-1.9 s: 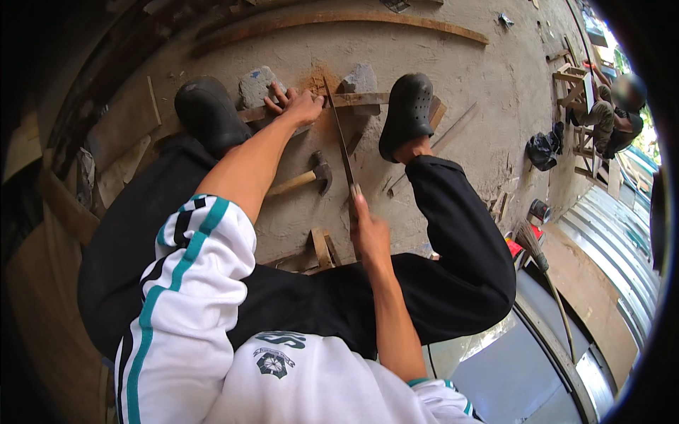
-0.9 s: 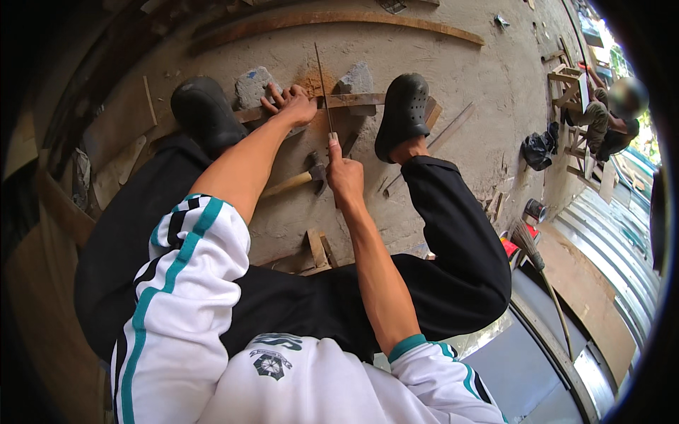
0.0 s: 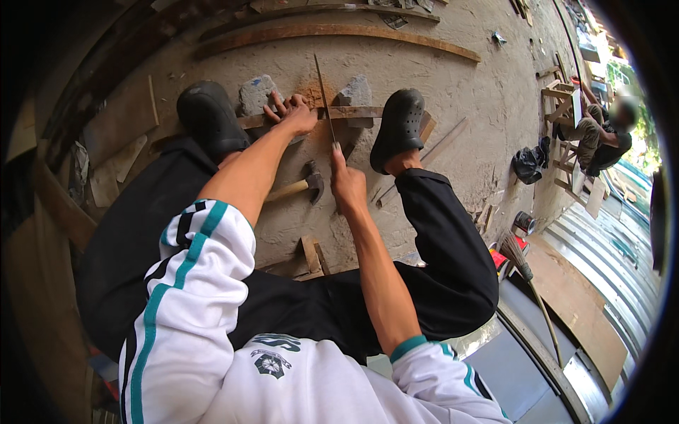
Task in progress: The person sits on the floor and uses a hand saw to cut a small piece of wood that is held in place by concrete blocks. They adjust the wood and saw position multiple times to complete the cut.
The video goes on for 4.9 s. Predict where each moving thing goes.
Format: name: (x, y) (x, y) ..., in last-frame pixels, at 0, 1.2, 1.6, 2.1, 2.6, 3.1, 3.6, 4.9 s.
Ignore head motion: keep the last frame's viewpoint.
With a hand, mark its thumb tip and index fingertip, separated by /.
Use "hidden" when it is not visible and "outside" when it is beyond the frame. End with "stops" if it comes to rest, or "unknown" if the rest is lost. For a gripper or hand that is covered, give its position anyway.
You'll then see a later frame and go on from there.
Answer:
hand saw with wooden handle: (331, 127) (333, 134) (336, 142) (330, 119) (328, 116) (330, 122) (330, 145) (329, 141)
right hand: (338, 151)/(338, 185) (338, 160)/(335, 191) (341, 174)/(338, 206) (334, 150)/(332, 177) (334, 140)/(330, 170) (336, 151)/(330, 172) (334, 179)/(333, 210) (332, 180)/(329, 208)

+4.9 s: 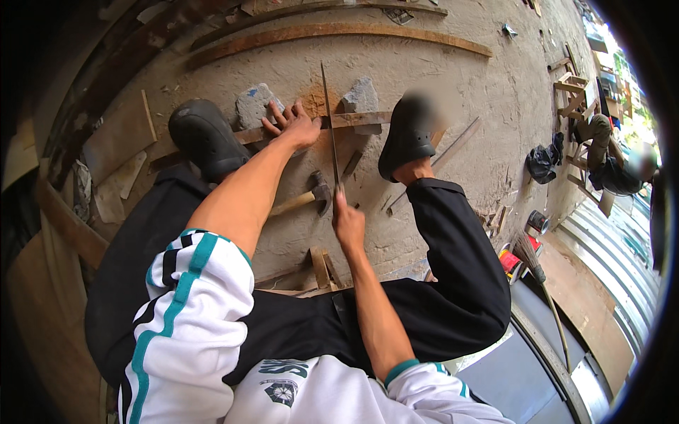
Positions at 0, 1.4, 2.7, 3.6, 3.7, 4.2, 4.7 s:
hand saw with wooden handle: (334, 151) (338, 165) (336, 137) (352, 174) (349, 173) (345, 157) (344, 172)
left hand: (318, 121)/(295, 102) (318, 120)/(297, 102) (318, 120)/(298, 97) (304, 156)/(309, 115) (304, 157)/(309, 114) (306, 162)/(308, 118) (309, 161)/(307, 118)
right hand: (339, 193)/(336, 221) (345, 202)/(341, 232) (339, 159)/(337, 192) (360, 202)/(348, 221) (363, 198)/(350, 221) (357, 181)/(348, 199) (355, 210)/(349, 223)

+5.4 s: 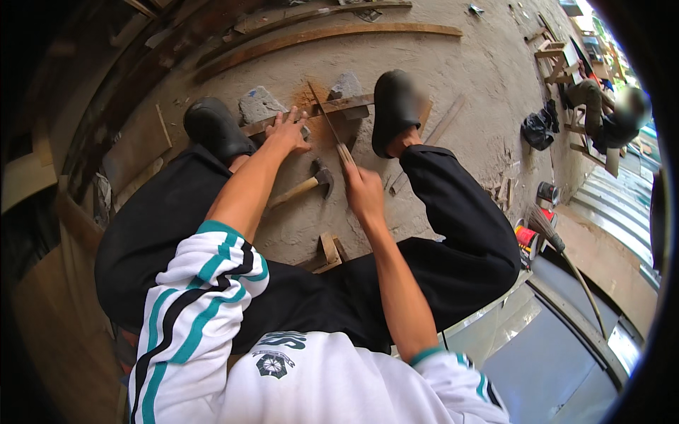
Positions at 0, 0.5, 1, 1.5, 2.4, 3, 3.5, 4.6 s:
hand saw with wooden handle: (336, 139) (345, 149) (364, 143) (364, 145) (335, 149) (340, 170) (339, 165) (332, 152)
left hand: (309, 149)/(305, 113) (308, 150)/(300, 114) (312, 123)/(301, 95) (316, 115)/(309, 88) (307, 113)/(281, 98) (305, 115)/(279, 99) unknown
right hand: (349, 161)/(349, 181) (361, 181)/(357, 206) (375, 182)/(370, 205) (371, 184)/(369, 203) (345, 178)/(345, 196) (355, 204)/(355, 230) (352, 200)/(353, 222) (345, 187)/(347, 209)

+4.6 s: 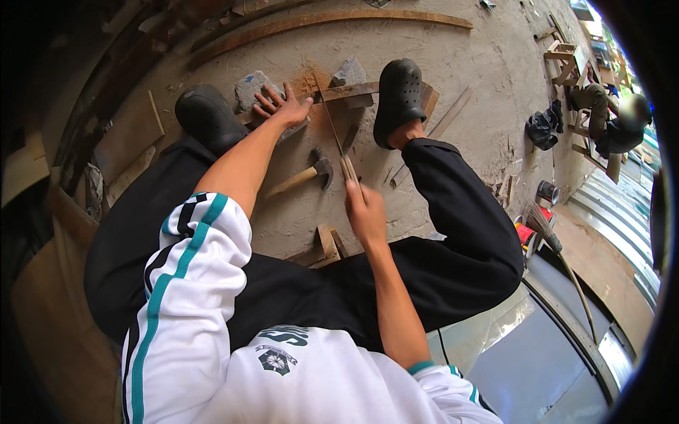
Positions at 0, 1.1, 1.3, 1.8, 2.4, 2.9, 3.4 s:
hand saw with wooden handle: (338, 144) (345, 157) (336, 140) (344, 156) (341, 153) (342, 144) (336, 128)
right hand: (351, 183)/(351, 205) (362, 199)/(359, 225) (348, 177)/(348, 198) (356, 192)/(355, 214) (352, 190)/(351, 212) (359, 188)/(357, 212) (348, 164)/(347, 188)

